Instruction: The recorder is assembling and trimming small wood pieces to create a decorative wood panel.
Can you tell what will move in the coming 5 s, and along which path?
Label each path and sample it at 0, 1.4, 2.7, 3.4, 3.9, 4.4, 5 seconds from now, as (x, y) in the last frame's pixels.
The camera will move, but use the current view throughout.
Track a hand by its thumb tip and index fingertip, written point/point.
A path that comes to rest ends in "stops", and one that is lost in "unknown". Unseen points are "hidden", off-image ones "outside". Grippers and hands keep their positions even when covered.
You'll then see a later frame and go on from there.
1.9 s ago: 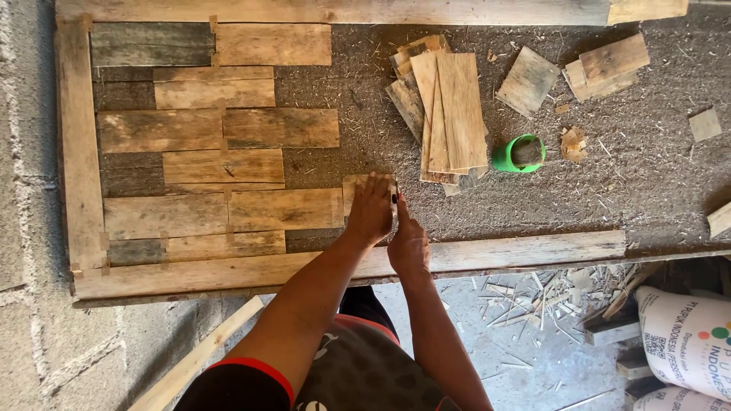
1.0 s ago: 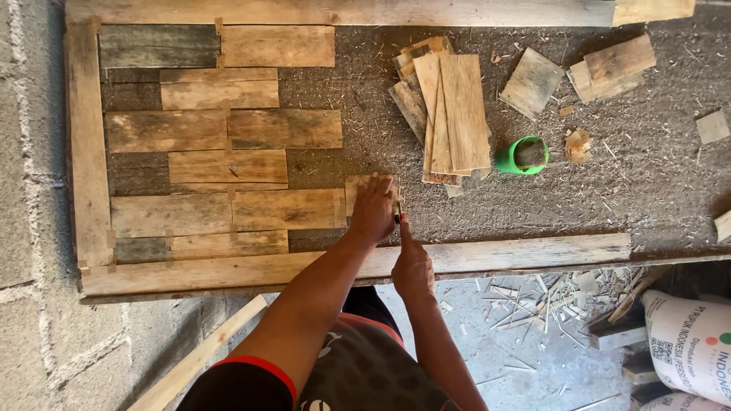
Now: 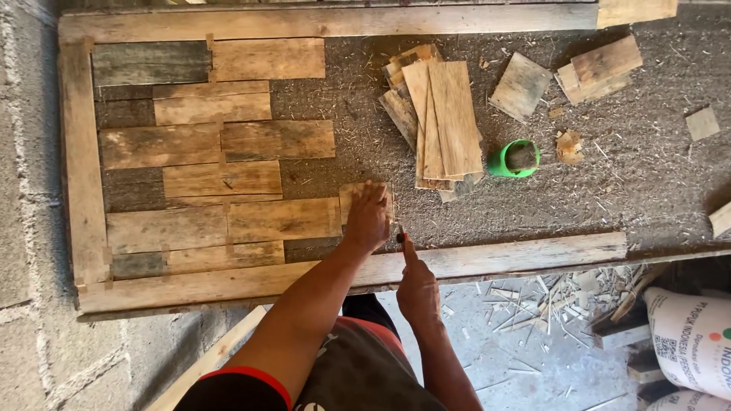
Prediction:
red utility knife: (402, 236) (398, 197) (424, 203) (429, 208) (411, 207) stops
small square wood veneer piece: (365, 203) (368, 202) (371, 206) (388, 199) (357, 199) (312, 198) (229, 193)
left hand: (386, 216)/(384, 196) (383, 219)/(389, 195) (384, 223)/(380, 179) (375, 193)/(381, 190) (333, 197)/(328, 169) (280, 194)/(284, 192) (190, 218)/(194, 221)
right hand: (409, 270)/(404, 234) (399, 231)/(405, 195) (432, 238)/(423, 202) (431, 237)/(429, 207) (367, 216)/(368, 208) (328, 211)/(329, 195) (253, 187)/(255, 176)

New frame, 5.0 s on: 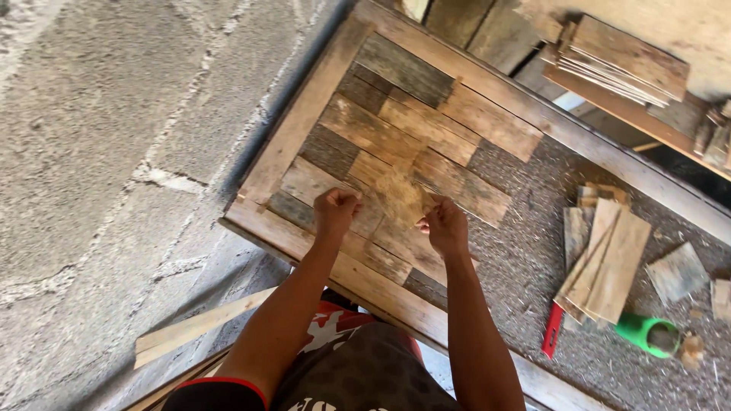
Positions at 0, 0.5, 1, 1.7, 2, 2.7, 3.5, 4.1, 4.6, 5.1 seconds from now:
small square wood veneer piece: (399, 196) (340, 153) (336, 152) (334, 152) (335, 151) (337, 155) (335, 153) (328, 152) stops
left hand: (357, 195)/(356, 199) (322, 187)/(301, 161) (318, 183)/(309, 156) (317, 181)/(308, 155) (318, 182)/(311, 156) (339, 164)/(335, 138) (347, 164)/(341, 137) (358, 190)/(354, 168) (364, 210)/(361, 183) (363, 210)/(361, 183)
right hand: (426, 208)/(428, 198) (369, 154)/(367, 141) (359, 149)/(359, 139) (357, 148)/(359, 140) (358, 148)/(358, 139) (387, 165)/(393, 151) (404, 215)/(439, 203) (405, 182)/(421, 158) (396, 198)/(417, 170) (394, 201)/(419, 180)

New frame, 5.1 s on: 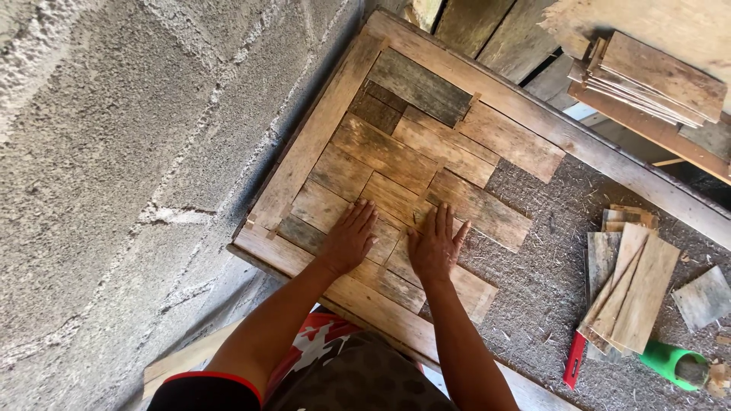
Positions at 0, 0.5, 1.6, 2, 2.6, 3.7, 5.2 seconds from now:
left hand: (376, 238)/(374, 209) (367, 229)/(350, 193) (321, 202)/(313, 178) (320, 201)/(311, 176) (328, 147)/(316, 119) (332, 136)/(332, 111) (368, 253)/(360, 222)
right hand: (408, 228)/(435, 207) (408, 234)/(434, 210) (336, 189)/(337, 151) (334, 185)/(336, 151) (419, 203)/(450, 180) (486, 219)/(523, 219) (450, 302)/(477, 283)

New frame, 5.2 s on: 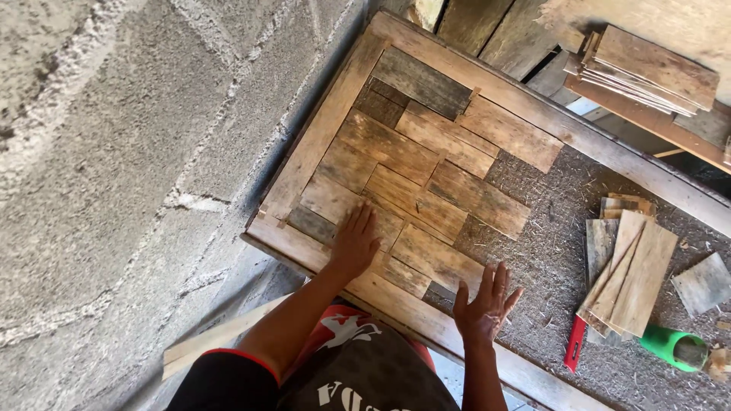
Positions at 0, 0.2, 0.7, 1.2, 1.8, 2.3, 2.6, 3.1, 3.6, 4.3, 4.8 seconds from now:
small strip of brown tape: hidden hidden hidden hidden hidden hidden hidden (705, 369) (685, 371) (683, 386) (677, 382)
left hand: (381, 239)/(373, 209) (374, 231)/(363, 201) (326, 201)/(304, 178) (396, 261)/(398, 249) (517, 345)/(515, 337) (554, 367)/(554, 359) (592, 376)/(593, 367) (657, 392)/(654, 380) (663, 392)/(648, 376) (676, 385)/(663, 384) (671, 377)/(666, 372)
right hand: (463, 284)/(490, 266) (469, 293)/(494, 275) (492, 333)/(493, 319) (547, 355)/(550, 352) (697, 393)/(698, 390) (687, 358)/(703, 350) (698, 354)/(693, 351) (710, 371)/(707, 372) (682, 378)/(682, 365) (693, 403)/(699, 389) (690, 394)/(690, 380)

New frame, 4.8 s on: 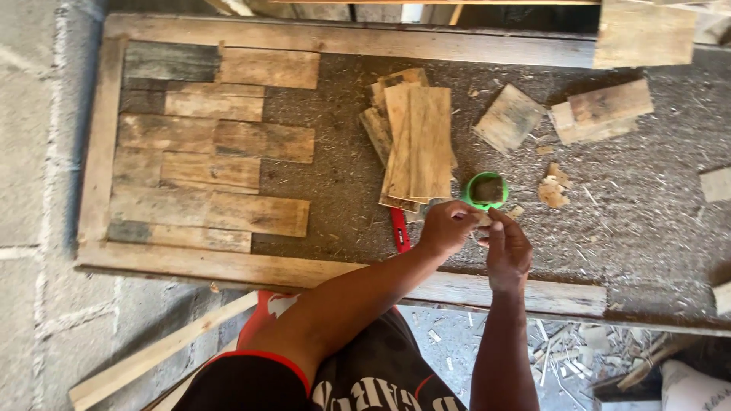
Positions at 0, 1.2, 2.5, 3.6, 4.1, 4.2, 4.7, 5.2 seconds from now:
small strip of brown tape: (484, 218) (482, 199) (480, 201) (467, 195) (342, 198) (309, 199) (205, 200) (165, 183)
left hand: (479, 217)/(478, 215) (468, 195)/(461, 197) (476, 197)/(467, 174) (457, 192)/(447, 177) (331, 200)/(319, 188) (302, 201)/(289, 190) (187, 229)/(176, 222) (171, 222)/(139, 215)
right hand: (495, 223)/(491, 210) (490, 208)/(488, 210) (494, 209)/(492, 213) (485, 192)/(491, 188) (352, 196)/(354, 196) (316, 196)/(320, 195) (203, 199)/(209, 201) (166, 181)/(172, 179)

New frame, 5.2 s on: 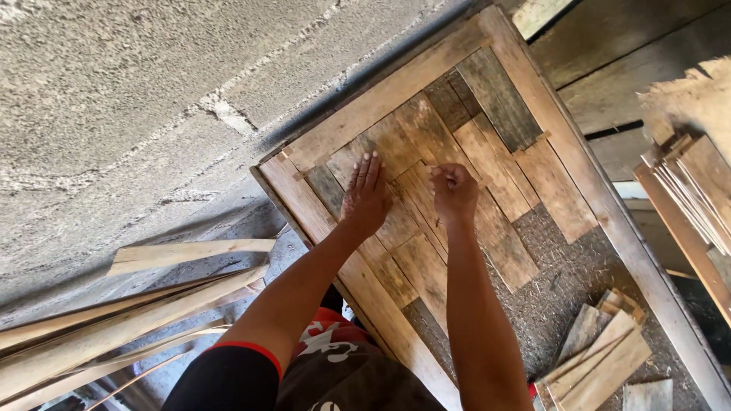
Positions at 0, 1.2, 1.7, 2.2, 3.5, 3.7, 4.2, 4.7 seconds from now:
small strip of brown tape: (431, 167) (366, 124) (363, 125) (361, 122) (371, 117) stops
left hand: (396, 198)/(381, 162) (354, 155)/(355, 127) (362, 159)/(356, 124) (364, 159)/(354, 124) (369, 158)/(363, 124) (367, 158)/(362, 127) stops
right hand: (437, 170)/(438, 170) (369, 118)/(375, 123) (367, 119)/(373, 121) (365, 113)/(381, 116) (373, 112)/(391, 115) (378, 109)/(393, 113) (377, 106)/(391, 111) (383, 107)/(394, 115)

